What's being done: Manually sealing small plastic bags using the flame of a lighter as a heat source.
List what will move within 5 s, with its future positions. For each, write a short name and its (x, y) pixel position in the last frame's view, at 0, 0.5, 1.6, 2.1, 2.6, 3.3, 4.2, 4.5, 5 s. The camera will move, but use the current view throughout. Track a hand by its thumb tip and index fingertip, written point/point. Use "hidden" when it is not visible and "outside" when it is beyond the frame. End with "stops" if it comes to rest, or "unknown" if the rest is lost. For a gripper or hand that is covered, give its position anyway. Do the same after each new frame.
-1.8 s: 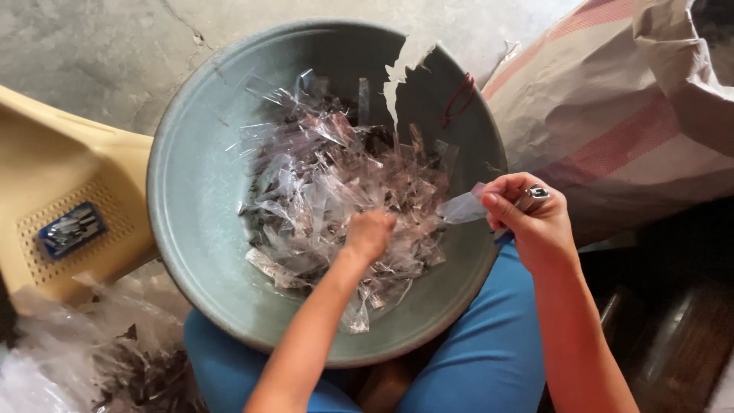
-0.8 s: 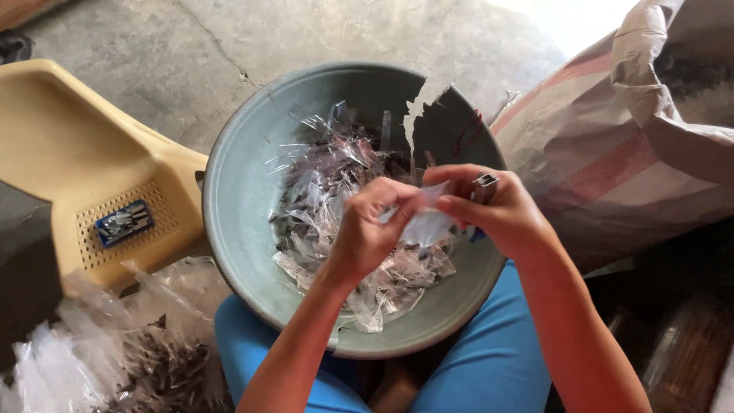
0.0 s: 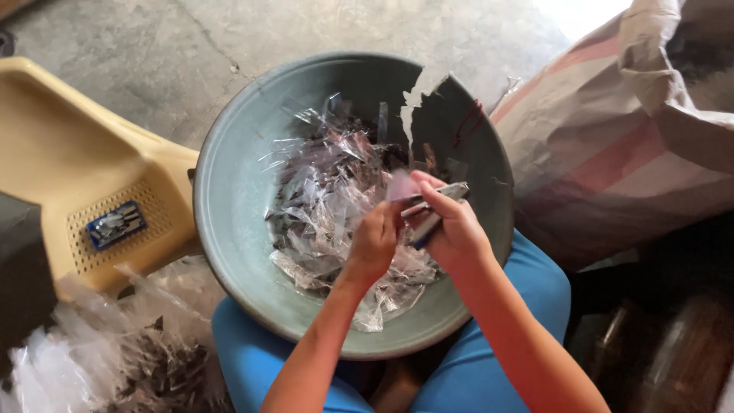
small metal stapler with blue end: (436, 209) (455, 185) (421, 252) (506, 218) (509, 202) (506, 193) (474, 189) (522, 187) (486, 186)
bunch of small clear plastic bags: (399, 197) (409, 243) hidden hidden hidden hidden hidden hidden hidden
bunch of small clear plastic bags: hidden hidden (402, 250) (446, 215) (458, 217) (436, 200) (431, 216) (455, 203) (445, 200)
left hand: (401, 208)/(407, 229) (383, 279)/(388, 287) (398, 262)/(394, 256) (342, 217)/(334, 202) (410, 197)/(409, 194) (397, 184)/(397, 176) (445, 226)/(449, 227) (389, 237)/(387, 224) (376, 203)/(378, 203)
right hand: (430, 177)/(421, 172) (461, 140)/(453, 181) (419, 263)/(426, 257) (480, 218)/(481, 213) (480, 201)/(482, 195) (475, 184)/(476, 180) (441, 198)/(444, 192) (477, 190)/(486, 187) (451, 191)/(455, 186)

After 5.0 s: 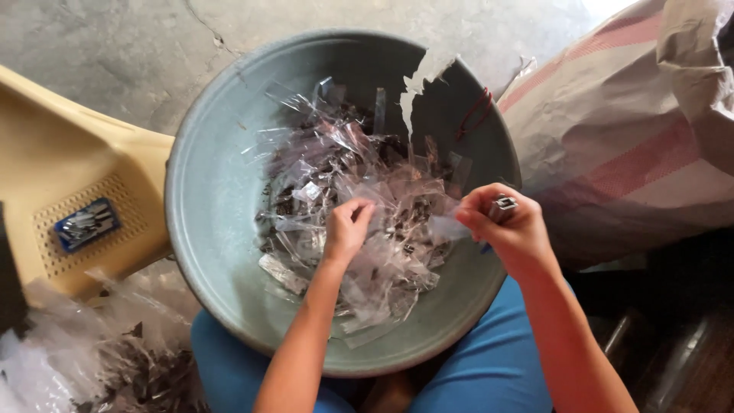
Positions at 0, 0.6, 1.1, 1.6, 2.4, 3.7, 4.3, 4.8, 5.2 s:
small metal stapler with blue end: (499, 212) (500, 221) (475, 221) (497, 212) (450, 203) (447, 236) (473, 230) (455, 244) (473, 239)
bunch of small clear plastic bags: (450, 226) (423, 235) (413, 241) (434, 233) (419, 259) hidden hidden hidden hidden
bunch of small clear plastic bags: hidden hidden hidden hidden hidden hidden (425, 240) (406, 257) (417, 249)
left hand: (373, 211)/(375, 210) (382, 218)/(387, 215) (398, 253)/(396, 237) (429, 245)/(437, 271) (421, 278)/(425, 298) (286, 256)/(274, 264) (375, 189)/(376, 191) (408, 247)/(400, 235) (405, 254)/(417, 247)
right hand: (458, 216)/(462, 211) (445, 222)/(452, 213) (428, 225)/(432, 213) (448, 219)/(455, 211) (449, 157)/(441, 207) (437, 245)/(441, 239) (440, 226)/(438, 219) (420, 246)/(411, 221) (438, 248)/(429, 219)

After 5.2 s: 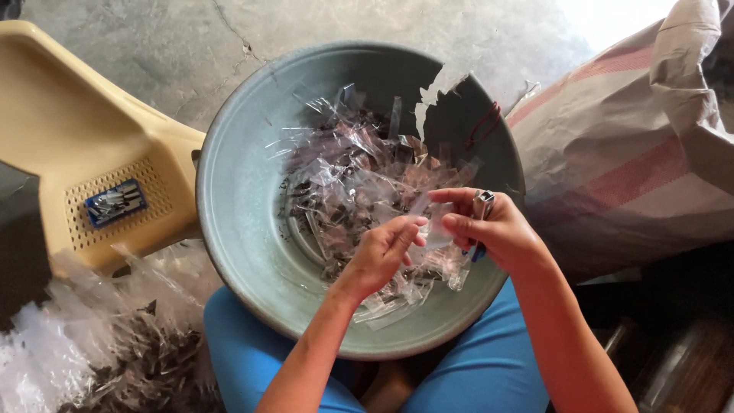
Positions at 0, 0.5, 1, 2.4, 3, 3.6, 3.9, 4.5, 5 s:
small metal stapler with blue end: (481, 213) (510, 206) (512, 211) (472, 210) (502, 189) (523, 201) (490, 213) (473, 212) (527, 198)
bunch of small clear plastic bags: (429, 224) (449, 239) (461, 215) (428, 230) (449, 226) (450, 200) (434, 227) (420, 229) (442, 218)
left hand: (418, 227)/(428, 225) (419, 282)/(413, 284) (321, 219)/(313, 223) (433, 213)/(434, 207) (432, 233)/(441, 235) (323, 295)/(321, 293) (345, 217)/(344, 208) (408, 194)/(412, 192) (406, 240)/(410, 230)
right hand: (448, 220)/(441, 197) (473, 207)/(475, 201) (484, 206)/(485, 205) (441, 221)/(441, 210) (462, 201)/(465, 193) (487, 207)/(489, 200) (454, 218)/(455, 217) (430, 220)/(432, 180) (474, 200)/(478, 196)

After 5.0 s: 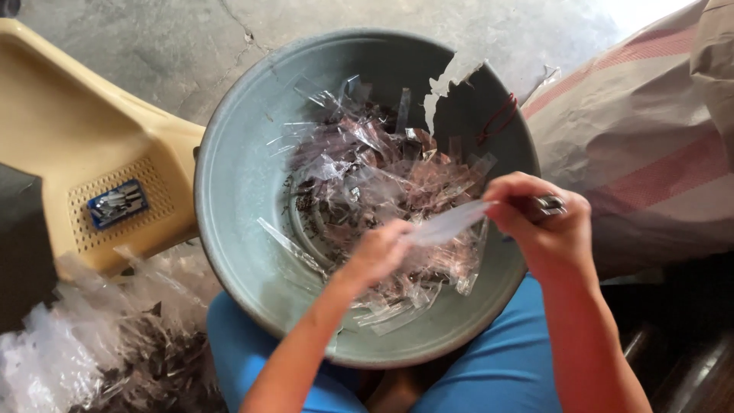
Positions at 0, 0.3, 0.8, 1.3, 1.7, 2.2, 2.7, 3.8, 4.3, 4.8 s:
small metal stapler with blue end: (542, 208) (549, 215) (506, 211) (501, 215) (504, 217) (509, 204) (461, 222) hidden (502, 244) (512, 228)
bunch of small clear plastic bags: (447, 223) (469, 202) (440, 229) (435, 242) (439, 241) (446, 228) (422, 236) (74, 331) hidden hidden
bunch of small clear plastic bags: hidden hidden hidden hidden hidden hidden hidden hidden (465, 260) (471, 231)
left hand: (409, 243)/(414, 231) (303, 224)/(271, 230) (393, 195)/(399, 193) (411, 215)/(413, 199) (421, 231)/(430, 232) (447, 238)/(459, 265) (419, 232)/(420, 259) (117, 335)/(60, 339) (340, 208)/(339, 212) (422, 240)/(413, 232)
right hand: (481, 208)/(486, 204) (499, 210)/(503, 212) (462, 214)/(465, 210) (458, 225)/(457, 174) (458, 225)/(455, 202) (460, 221)/(461, 212) (454, 196)/(437, 189) (436, 275)/(435, 265) (479, 245)/(470, 236) (488, 219)/(486, 214)

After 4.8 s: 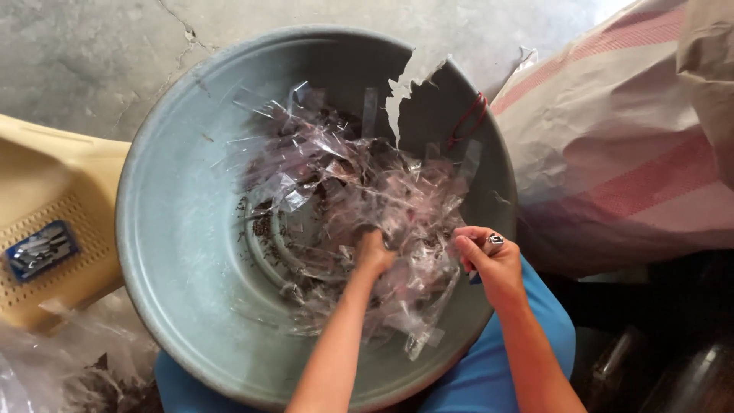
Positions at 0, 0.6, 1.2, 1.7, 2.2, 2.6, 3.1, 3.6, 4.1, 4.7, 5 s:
small metal stapler with blue end: (487, 249) (500, 267) (537, 275) (557, 279) (542, 275) (514, 267) (635, 277) (605, 265) (519, 270) (519, 252) (448, 242)
bunch of small clear plastic bags: (444, 252) (449, 258) (469, 274) (490, 272) (483, 268) (443, 267) (521, 264) (520, 250) (445, 272) (425, 257) (398, 258)
left hand: (396, 251)/(387, 242) (347, 213)/(334, 197) (362, 232)/(356, 214) (380, 257)/(380, 252) (416, 234)/(407, 207) (465, 275)/(459, 255) (414, 270)/(425, 248) (419, 225)/(419, 226) (440, 250)/(437, 247) (417, 275)/(428, 303) (401, 275)/(392, 288)
right hand: (461, 240)/(459, 234) (470, 253)/(468, 246) (494, 260)/(493, 253) (519, 260)/(519, 251) (500, 265)/(504, 240) (471, 256)/(467, 242) (589, 259)/(594, 248) (560, 249)/(565, 243) (467, 266)/(468, 224) (480, 219)/(487, 184) (461, 206)/(422, 217)

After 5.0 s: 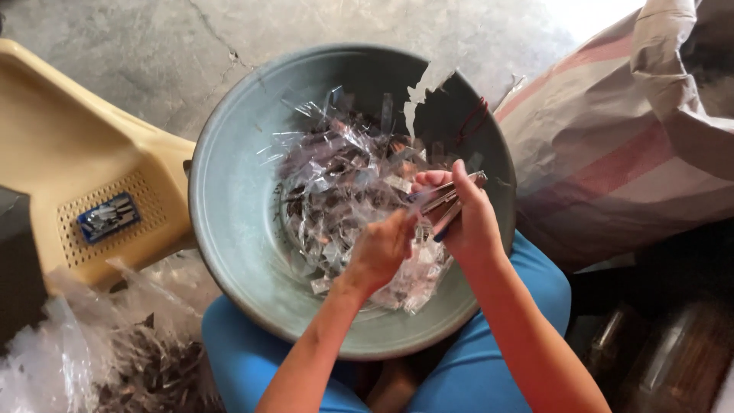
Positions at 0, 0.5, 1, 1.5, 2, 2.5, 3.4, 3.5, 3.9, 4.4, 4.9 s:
small metal stapler with blue end: (452, 198) (462, 186) (442, 227) (516, 188) (501, 197) (466, 207) (540, 191) (529, 193) (513, 198) (518, 201) (475, 203)
bunch of small clear plastic bags: (413, 212) (369, 254) (50, 373) hidden hidden hidden hidden hidden hidden hidden hidden
bunch of small clear plastic bags: hidden hidden hidden (469, 184) (453, 207) (415, 221) (477, 207) (464, 195) (457, 202) (462, 204) (427, 224)
left hand: (416, 221)/(408, 241) (321, 313)/(335, 300) (88, 368)/(42, 355) (392, 280)/(390, 269) (378, 212)/(381, 207) (412, 203)/(415, 207) (349, 250)/(361, 242) (335, 249)/(348, 234) (344, 249)/(344, 252) (385, 210)/(380, 210) (433, 204)/(427, 185)
right hand: (461, 167)/(430, 181) (479, 146)/(466, 176) (433, 231)/(443, 227) (495, 179)/(497, 173) (470, 189)/(472, 181) (434, 200)/(435, 195) (503, 191)/(509, 184) (494, 196)/(500, 189) (478, 191)/(482, 190) (478, 196)/(482, 192) (444, 197)/(441, 182)

